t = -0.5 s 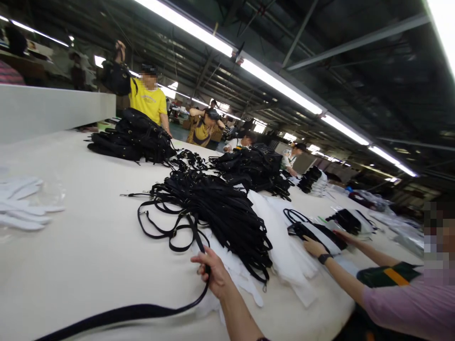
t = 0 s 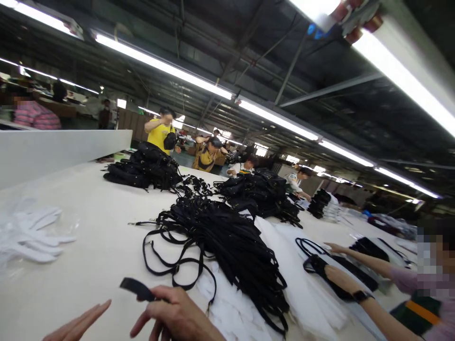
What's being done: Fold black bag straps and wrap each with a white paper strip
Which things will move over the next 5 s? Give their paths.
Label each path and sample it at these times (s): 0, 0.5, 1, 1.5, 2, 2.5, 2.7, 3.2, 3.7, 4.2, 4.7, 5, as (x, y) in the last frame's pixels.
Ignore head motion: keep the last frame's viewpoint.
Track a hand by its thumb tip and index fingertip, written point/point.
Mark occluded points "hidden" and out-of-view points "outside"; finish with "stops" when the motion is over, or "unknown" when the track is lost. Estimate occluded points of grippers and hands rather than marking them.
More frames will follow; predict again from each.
black bag strap with metal clasps: (139, 289) (117, 307) outside outside outside outside outside outside outside (114, 336) (122, 336) (125, 338)
right hand: (152, 317)/(135, 311) (145, 327)/(128, 327) (164, 323)/(154, 323) (176, 314)/(170, 311) outside outside outside (178, 337)/(175, 329) outside/(117, 317) (138, 325)/(137, 332) (139, 332)/(134, 336) (139, 339)/(137, 338)

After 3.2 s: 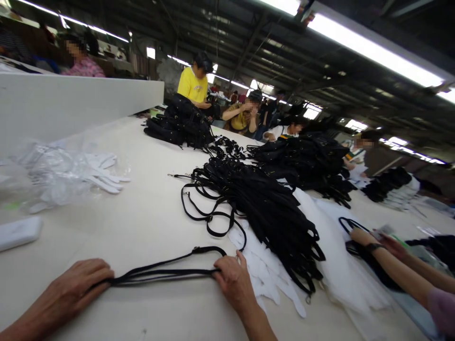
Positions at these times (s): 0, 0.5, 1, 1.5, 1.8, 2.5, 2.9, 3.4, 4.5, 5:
black bag strap with metal clasps: (167, 271) (161, 260) (168, 256) (173, 258) (176, 260) (173, 263) (159, 273) (152, 264) (142, 266) (143, 266)
left hand: (107, 285)/(114, 274) (108, 283)/(114, 273) (141, 262)/(149, 244) (168, 256)/(174, 250) (168, 255)/(172, 254) (170, 254)/(172, 257) (163, 251)/(170, 251) (144, 253)/(148, 254) (110, 242)/(120, 227) (123, 259)/(131, 241)
right hand: (216, 272)/(213, 266) (170, 265)/(168, 245) (184, 254)/(183, 258) (185, 260)/(182, 261) (185, 264)/(184, 263) (180, 279)/(178, 280) (178, 271)/(171, 268) (170, 262)/(172, 260) (164, 262)/(164, 263) (165, 263)/(166, 264)

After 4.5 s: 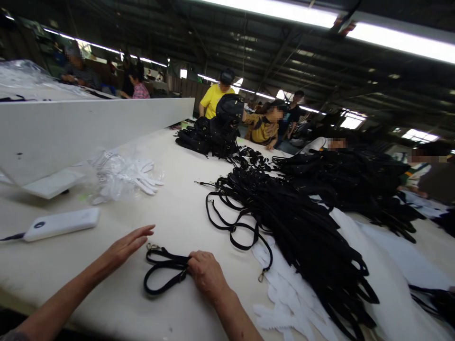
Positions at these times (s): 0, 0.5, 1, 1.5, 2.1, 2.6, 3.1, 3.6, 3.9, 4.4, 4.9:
black bag strap with metal clasps: (169, 267) (170, 267) (172, 266) (174, 270) (172, 267) (173, 265) (175, 269) (184, 269) (184, 269) (196, 275) (203, 283)
left hand: (147, 239)/(155, 226) (155, 257)/(162, 242) (163, 247)/(167, 252) (154, 255)/(162, 255) (152, 257)/(157, 261) (161, 255)/(165, 255) (170, 257)/(170, 259) (166, 268)/(181, 259) (167, 265)/(183, 254) (189, 278)/(194, 269) (193, 287)/(198, 276)
right hand: (189, 267)/(189, 269) (189, 268)/(190, 270) (189, 269)/(191, 270) (192, 272)/(194, 273) (193, 269)/(193, 269) (191, 271)/(193, 268) (191, 269)/(191, 265) (193, 273)/(191, 264) (194, 275)/(192, 260) (206, 276)/(202, 272) (210, 285)/(212, 281)

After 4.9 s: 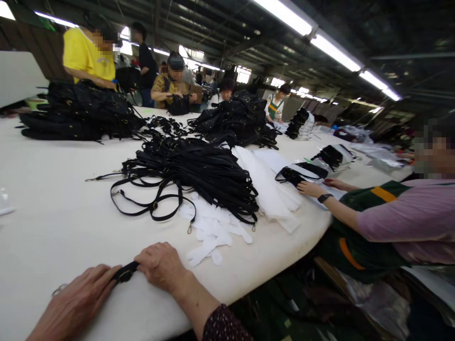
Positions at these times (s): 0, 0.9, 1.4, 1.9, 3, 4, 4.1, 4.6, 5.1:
black bag strap with metal clasps: (127, 272) (110, 254) (119, 263) (114, 268) (149, 261) (104, 272) (101, 272) (113, 272) (99, 276)
white paper strip: hidden (218, 230) (156, 243) (140, 288) (130, 257) (123, 289) (114, 291) (114, 280) (110, 263)
left hand: (114, 285)/(121, 270) (114, 242)/(122, 238) (121, 252)/(132, 253) (120, 251)/(130, 256) (134, 267)/(132, 237) (100, 271)/(109, 266) (98, 274)/(109, 267) (105, 282)/(121, 266) (104, 280)/(114, 259)
right hand: (134, 268)/(137, 263) (215, 227)/(214, 222) (163, 245)/(161, 243) (149, 275)/(125, 279) (139, 247)/(142, 255) (114, 283)/(117, 276) (116, 286)/(106, 286) (120, 286)/(101, 289) (106, 265)/(110, 254)

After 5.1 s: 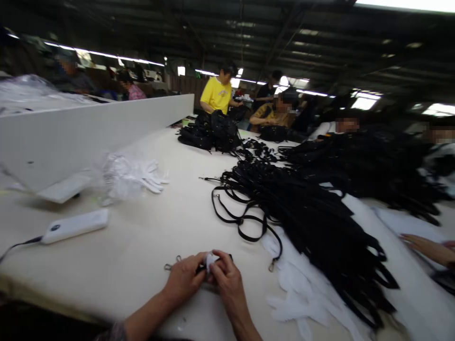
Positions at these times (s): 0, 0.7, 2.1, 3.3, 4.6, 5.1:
black bag strap with metal clasps: (203, 265) (202, 271) (202, 276) (201, 277) (220, 275) hidden
white paper strip: (211, 260) (209, 268) (209, 273) (209, 272) (217, 278) hidden
left hand: (203, 271)/(211, 257) (203, 274)/(209, 256) (202, 279)/(207, 263) (202, 277)/(205, 268) (209, 280)/(215, 270) unknown
right hand: (213, 262)/(213, 253) (212, 276)/(212, 252) (210, 268)/(212, 268) (210, 272)/(210, 265) (232, 286)/(227, 286) unknown

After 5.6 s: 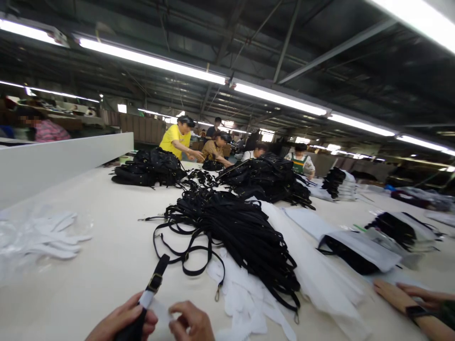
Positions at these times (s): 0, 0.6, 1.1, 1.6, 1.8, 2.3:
black bag strap with metal clasps: hidden (118, 309) (125, 314) (118, 250) (102, 257) (102, 257)
white paper strip: hidden (111, 306) (119, 300) (112, 263) (110, 250) (110, 250)
right hand: (171, 324)/(167, 315) (182, 324)/(176, 323) unknown

